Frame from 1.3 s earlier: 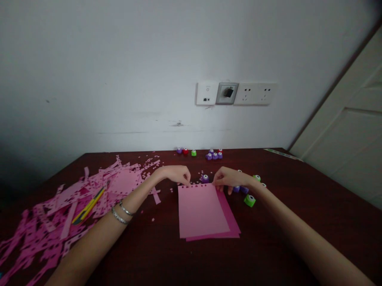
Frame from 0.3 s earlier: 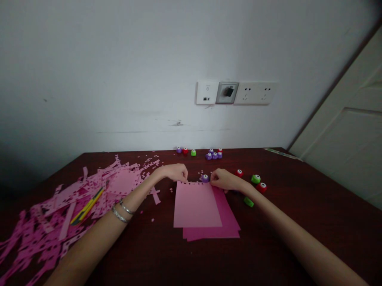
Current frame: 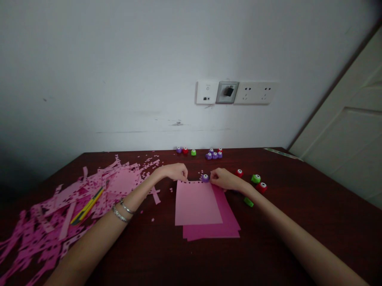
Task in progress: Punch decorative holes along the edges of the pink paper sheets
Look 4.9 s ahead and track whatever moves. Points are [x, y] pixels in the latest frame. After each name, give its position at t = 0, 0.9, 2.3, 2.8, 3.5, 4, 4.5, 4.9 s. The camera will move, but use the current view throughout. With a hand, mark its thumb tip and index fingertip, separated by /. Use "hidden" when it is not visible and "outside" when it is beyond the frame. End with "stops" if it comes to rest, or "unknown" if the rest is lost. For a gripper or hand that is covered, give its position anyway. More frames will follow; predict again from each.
left hand: [188, 182]/[184, 183] [187, 182]/[183, 183] [186, 178]/[183, 179] [201, 166]/[192, 175] [209, 178]/[200, 181] [209, 178]/[200, 180] [210, 177]/[198, 179] [211, 204]/[207, 188]
right hand: [213, 182]/[213, 185] [213, 182]/[215, 185] [211, 176]/[212, 180] [204, 171]/[217, 179] [203, 179]/[211, 185] [204, 181]/[211, 183] [204, 179]/[212, 181] [207, 178]/[209, 176]

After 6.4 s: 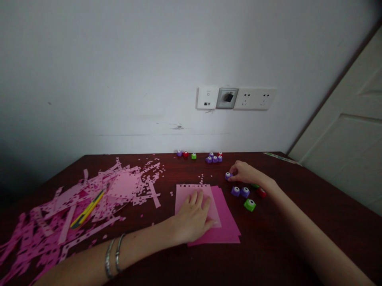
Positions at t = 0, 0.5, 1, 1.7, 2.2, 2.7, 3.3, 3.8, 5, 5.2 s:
purple craft punch: [179, 153] [179, 153] [179, 153] [179, 153] [179, 153] [182, 147] [199, 174] [200, 178] stops
left hand: [217, 221]/[210, 198] [221, 224]/[215, 198] [180, 161]/[183, 160] [176, 155]/[180, 155] [176, 155]/[179, 154] [181, 150]/[184, 149] [199, 178]/[198, 176] [199, 182]/[199, 178] [187, 188]/[187, 187] [187, 183]/[186, 182]
right hand: [229, 179]/[231, 177] [229, 178]/[230, 175] [202, 162]/[202, 164] [181, 156]/[183, 155] [181, 156]/[182, 155] [184, 151]/[184, 148] [201, 176]/[200, 175] [203, 181]/[201, 178] [210, 174]/[209, 174] [209, 170]/[210, 173]

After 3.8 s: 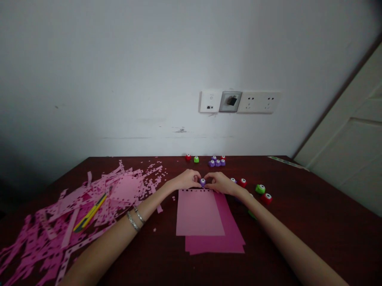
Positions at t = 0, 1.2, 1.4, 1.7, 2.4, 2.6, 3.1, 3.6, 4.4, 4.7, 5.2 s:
light pink paper sheet: [198, 211] [197, 212] [199, 208] [201, 191] [219, 217] [219, 218] [218, 216] [219, 213] stops
left hand: [202, 187]/[202, 182] [189, 193]/[190, 192] [190, 188]/[189, 187] [190, 179]/[186, 177] [200, 191]/[196, 194] [200, 193]/[196, 195] [199, 192]/[197, 195] stops
right hand: [205, 186]/[203, 182] [213, 179]/[212, 179] [213, 175]/[213, 178] [216, 174]/[213, 177] [212, 189]/[212, 193] [212, 191]/[210, 196] [217, 190]/[215, 192] [219, 188]/[216, 191] stops

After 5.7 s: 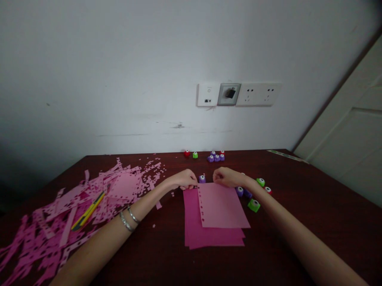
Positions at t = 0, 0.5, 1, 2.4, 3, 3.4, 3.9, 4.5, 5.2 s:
left hand: [200, 186]/[196, 188] [200, 184]/[195, 188] [200, 183]/[196, 187] [196, 174]/[194, 179] [199, 187]/[190, 186] [199, 167]/[191, 175] [206, 177]/[196, 181] [207, 178]/[197, 182] [212, 213]/[211, 203]
right hand: [220, 181]/[216, 183] [220, 181]/[216, 183] [219, 179]/[215, 182] [215, 169]/[214, 172] [208, 171]/[211, 177] [201, 172]/[212, 180] [200, 177]/[211, 183] [198, 177]/[211, 183] [204, 177]/[205, 176]

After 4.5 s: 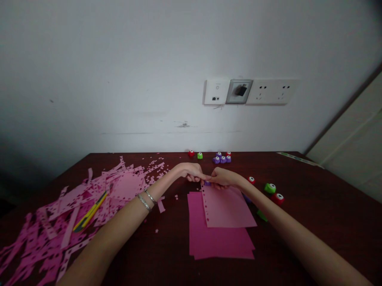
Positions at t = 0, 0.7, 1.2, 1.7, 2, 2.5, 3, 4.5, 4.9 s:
light pink paper sheet: [226, 204] [223, 204] [222, 206] [219, 217] stops
purple craft punch: [207, 183] [207, 182] [209, 179] [232, 171] [239, 171] hidden hidden [239, 173] [239, 173]
green craft punch: [200, 156] [200, 156] [200, 156] [200, 156] [200, 156] [200, 156] [200, 156] [203, 169] [207, 182]
left hand: [213, 182]/[202, 185] [219, 221]/[217, 209] [225, 241]/[220, 215] [222, 267]/[216, 226] [216, 258]/[216, 224] [216, 252]/[215, 219] [193, 161]/[193, 163] [204, 173]/[201, 170] [207, 187]/[204, 183]
right hand: [203, 179]/[216, 187] [209, 180]/[210, 179] [210, 181]/[210, 178] [231, 172]/[234, 171] [238, 171]/[243, 171] [236, 171]/[240, 167] [208, 161]/[205, 159] [207, 170]/[204, 168] [211, 184]/[207, 181]

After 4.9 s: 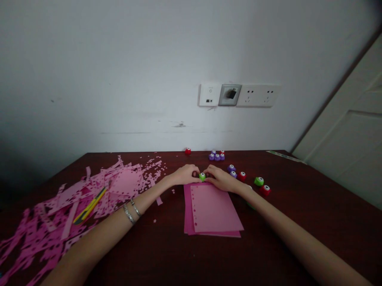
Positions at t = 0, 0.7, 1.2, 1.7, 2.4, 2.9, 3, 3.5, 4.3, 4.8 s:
light pink paper sheet: [213, 207] [213, 207] [214, 209] [215, 208] [213, 202] [213, 202] [213, 202] [211, 202] [211, 199] [212, 197]
left hand: [202, 181]/[200, 178] [197, 181]/[193, 178] [197, 200]/[194, 187] [194, 191]/[191, 189] [194, 182]/[193, 184] [193, 182]/[192, 184] [193, 182]/[192, 185] [193, 181]/[192, 183] stops
right hand: [206, 179]/[203, 176] [212, 181]/[212, 179] [215, 191]/[213, 187] [215, 184]/[215, 188] [213, 179]/[213, 184] [213, 178]/[214, 183] [213, 178]/[214, 183] [212, 178]/[213, 182] [212, 177]/[213, 181] [212, 174]/[212, 179]

